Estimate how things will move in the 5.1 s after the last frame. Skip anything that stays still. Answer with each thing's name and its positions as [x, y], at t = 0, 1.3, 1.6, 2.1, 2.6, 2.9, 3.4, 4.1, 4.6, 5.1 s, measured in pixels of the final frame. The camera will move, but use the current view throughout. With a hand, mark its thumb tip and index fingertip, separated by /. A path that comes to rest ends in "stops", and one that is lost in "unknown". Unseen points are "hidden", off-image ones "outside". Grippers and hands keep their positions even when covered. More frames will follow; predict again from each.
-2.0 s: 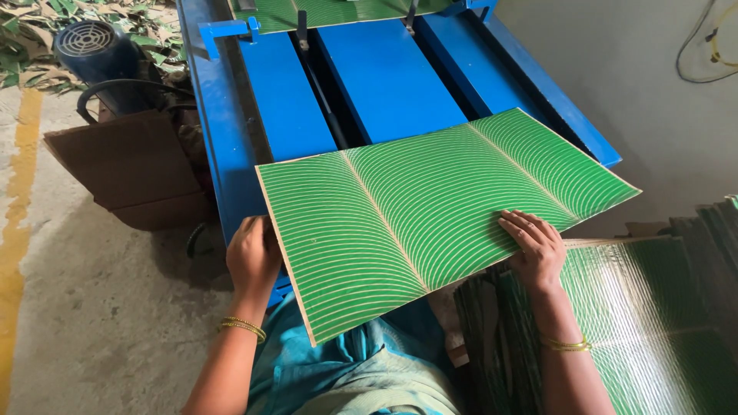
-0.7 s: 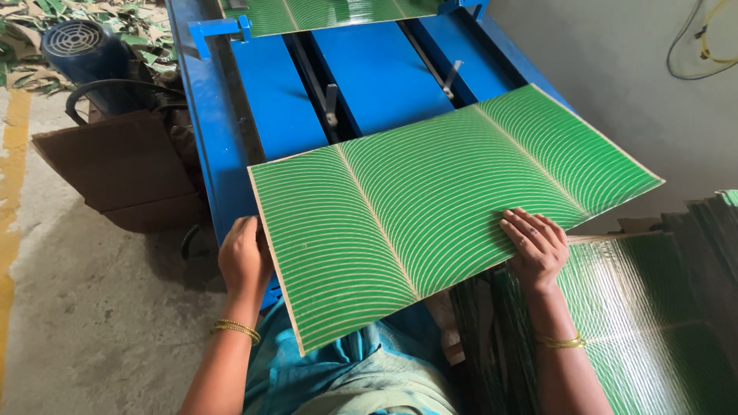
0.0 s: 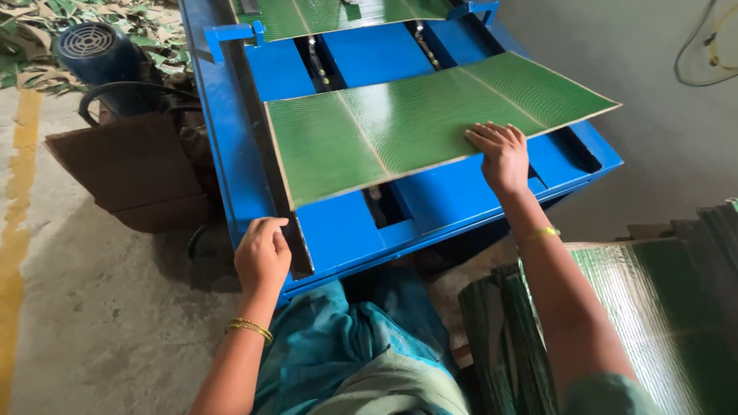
green leaf-patterned sheet: [424, 124] [345, 26] stops
green leaf-patterned sheet: [652, 334] [652, 334] [683, 392] outside [480, 284] [453, 254] [474, 234] [488, 225] [487, 227] [444, 159]
left hand: [276, 231]/[282, 222] [311, 233]/[324, 234] [432, 288]/[439, 267] [430, 296]/[445, 293] [276, 280]/[289, 258] [249, 270]/[271, 257] [273, 220]/[275, 212] [265, 218]/[269, 211] stops
right hand: [487, 148]/[469, 132] [650, 294]/[680, 285] [610, 293]/[639, 278] [492, 313]/[514, 273] [442, 382]/[442, 296] [495, 294]/[477, 257] [521, 256]/[500, 229] [538, 248]/[518, 231] [534, 245]/[526, 233] [526, 185]/[508, 170]

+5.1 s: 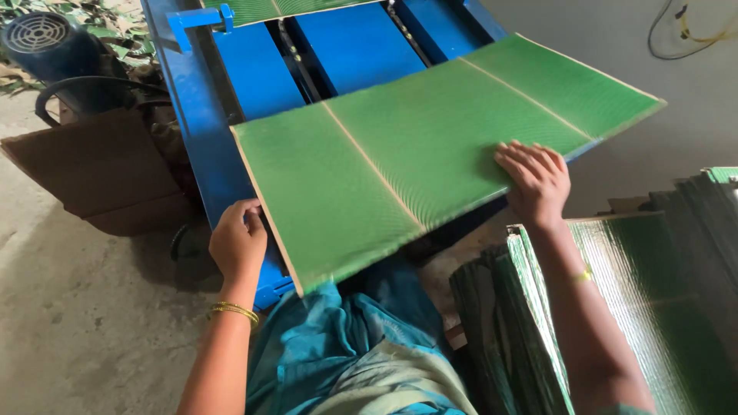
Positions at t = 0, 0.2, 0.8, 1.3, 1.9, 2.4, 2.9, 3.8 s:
green leaf-patterned sheet: [444, 148] [410, 109] [399, 107] [403, 97] [403, 97] [403, 97] [403, 97] hidden
green leaf-patterned sheet: [646, 317] [646, 317] [646, 317] [646, 317] [646, 317] [646, 317] [690, 353] [602, 262]
left hand: [251, 210]/[257, 204] [251, 210]/[256, 201] [251, 206]/[257, 197] [246, 203]/[253, 193] [294, 213]/[308, 214] [501, 268]/[507, 248] [485, 262]/[480, 245] [370, 214]/[373, 198]
right hand: [516, 170]/[498, 155] [473, 130]/[455, 116] [447, 163]/[425, 133] [450, 170]/[435, 149] [614, 271]/[644, 259] [584, 278]/[607, 261] [560, 298]/[585, 273] [493, 347]/[519, 283]

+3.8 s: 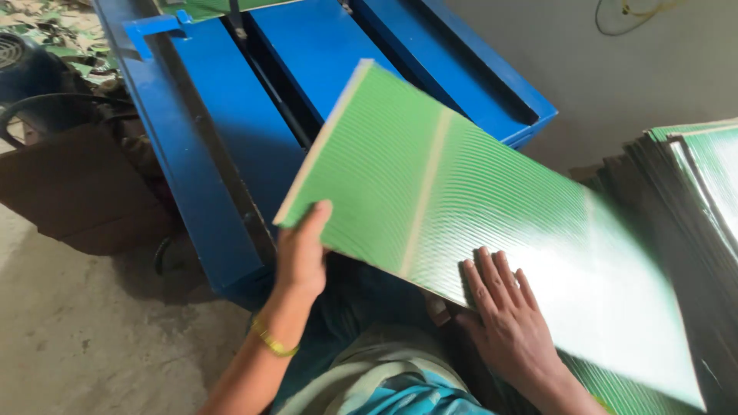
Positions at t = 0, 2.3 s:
green leaf-patterned sheet: [496, 225] [333, 101]
left hand: [324, 205]/[327, 189] [454, 366]/[478, 364]
right hand: [456, 323]/[474, 258] [421, 172]/[398, 142]

